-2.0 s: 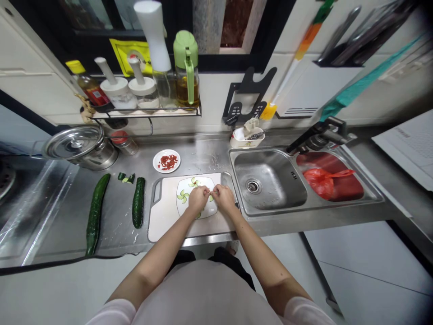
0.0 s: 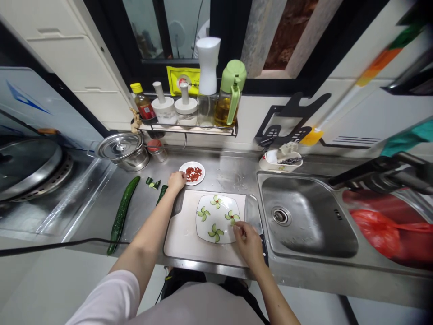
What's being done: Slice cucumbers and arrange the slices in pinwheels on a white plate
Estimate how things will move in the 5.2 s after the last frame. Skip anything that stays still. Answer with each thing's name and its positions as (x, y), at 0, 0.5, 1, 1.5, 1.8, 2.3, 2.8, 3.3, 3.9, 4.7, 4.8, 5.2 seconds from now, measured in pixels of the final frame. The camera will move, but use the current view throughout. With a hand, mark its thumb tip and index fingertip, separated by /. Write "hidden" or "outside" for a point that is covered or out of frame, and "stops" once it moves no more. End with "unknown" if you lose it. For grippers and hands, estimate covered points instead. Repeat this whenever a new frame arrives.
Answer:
left hand: (186, 177)/(186, 178) (188, 178)/(189, 179) (191, 178)/(189, 178) (192, 182)/(191, 179) (215, 223)/(214, 220) (217, 243)/(215, 239) (209, 232)/(207, 227) (210, 230)/(213, 230) (211, 230)/(213, 231) (211, 231)/(213, 231) (211, 231)/(213, 231) (209, 228)/(211, 227)
right hand: (236, 226)/(234, 226) (238, 226)/(236, 225) (233, 226)/(232, 226) (236, 229)/(234, 229) (229, 232)/(227, 231) (219, 242)/(217, 245) (222, 231)/(222, 236) (218, 232)/(219, 236) (218, 232)/(219, 237) (219, 231)/(219, 234) (219, 231)/(219, 235) (220, 228)/(220, 231)

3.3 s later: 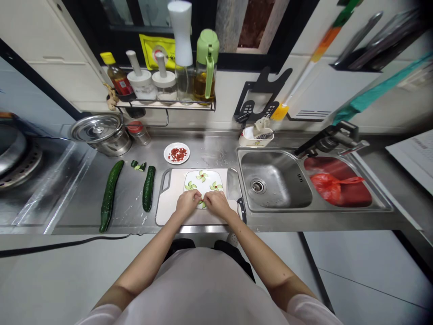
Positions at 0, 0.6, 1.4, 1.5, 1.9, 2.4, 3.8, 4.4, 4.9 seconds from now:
left hand: (198, 197)/(201, 197) (199, 198)/(201, 199) (199, 199)/(201, 199) (200, 199)/(201, 199) (198, 196)/(199, 196) (187, 186)/(187, 185) (178, 158)/(177, 158) stops
right hand: (205, 198)/(206, 202) (205, 198)/(207, 202) (206, 197)/(206, 201) (206, 198)/(206, 201) (207, 195)/(207, 198) (220, 192)/(220, 195) (225, 187)/(224, 189) stops

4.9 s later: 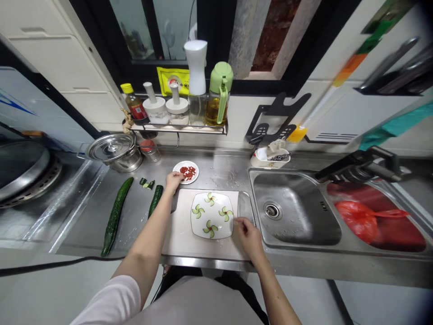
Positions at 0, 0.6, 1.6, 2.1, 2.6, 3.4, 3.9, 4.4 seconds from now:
left hand: (184, 176)/(184, 175) (198, 203)/(197, 199) (188, 208)/(189, 204) (194, 209)/(196, 206) (195, 210)/(197, 208) (196, 210)/(196, 207) (195, 208)/(196, 205) (185, 213)/(183, 211)
right hand: (237, 222)/(234, 223) (215, 213)/(213, 212) (201, 208)/(201, 212) (201, 207)/(201, 212) (201, 208)/(201, 211) (201, 207)/(201, 211) (204, 205)/(203, 208) (245, 214)/(245, 213)

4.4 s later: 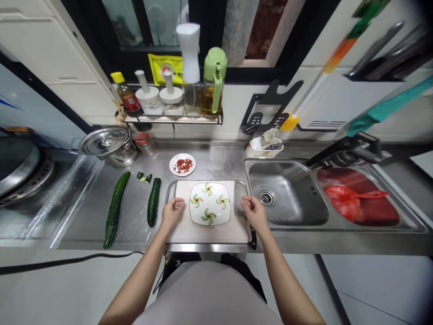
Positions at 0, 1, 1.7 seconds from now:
white plate with cucumber pinwheels: (210, 204) (211, 208) (215, 218)
left hand: (184, 203)/(182, 201) (195, 217)/(192, 208) (192, 230)/(186, 214)
right hand: (242, 200)/(242, 199) (227, 217)/(230, 212) (239, 229)/(242, 222)

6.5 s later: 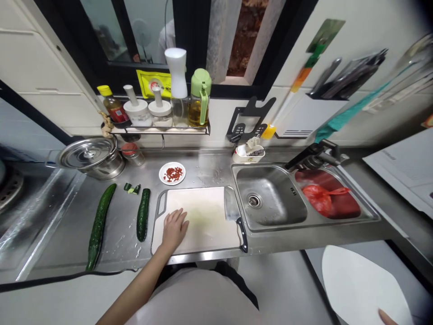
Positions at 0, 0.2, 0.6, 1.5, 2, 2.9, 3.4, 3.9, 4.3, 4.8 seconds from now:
empty white square plate: hidden hidden (265, 209) (207, 173) stops
shorter cut cucumber: (143, 215) (143, 215) (143, 215) (143, 215) (143, 215) (143, 215) (144, 210) (154, 216) (176, 223) (176, 224)
black-handled cleaver: (233, 210) (233, 210) (233, 210) (233, 210) (233, 210) (233, 210) (235, 210) (237, 212) (239, 214) (215, 209)
left hand: (186, 220)/(188, 213) (187, 221)/(188, 214) (203, 210)/(203, 206) (195, 182)/(195, 179) (194, 183)/(195, 181) (177, 192)/(175, 188) (150, 202)/(142, 197) (162, 212)/(161, 200) (183, 223)/(188, 208) (186, 221)/(190, 208)

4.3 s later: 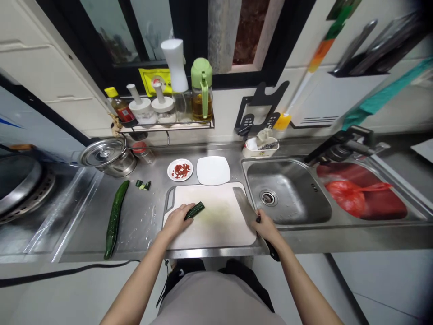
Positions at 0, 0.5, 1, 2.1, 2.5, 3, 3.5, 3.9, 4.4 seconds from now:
black-handled cleaver: (248, 212) (223, 206) (216, 205) (208, 205) (209, 207) (212, 212) stops
left hand: (190, 219)/(195, 204) (193, 217)/(197, 205) (198, 213)/(204, 205) stops
right hand: (253, 220)/(252, 216) (228, 215)/(227, 215) (223, 215)/(222, 213) (217, 216)/(216, 212) (218, 219)/(216, 216) (222, 226)/(220, 223) (220, 225)/(218, 223) (219, 224)/(216, 222) (218, 223)/(215, 220)

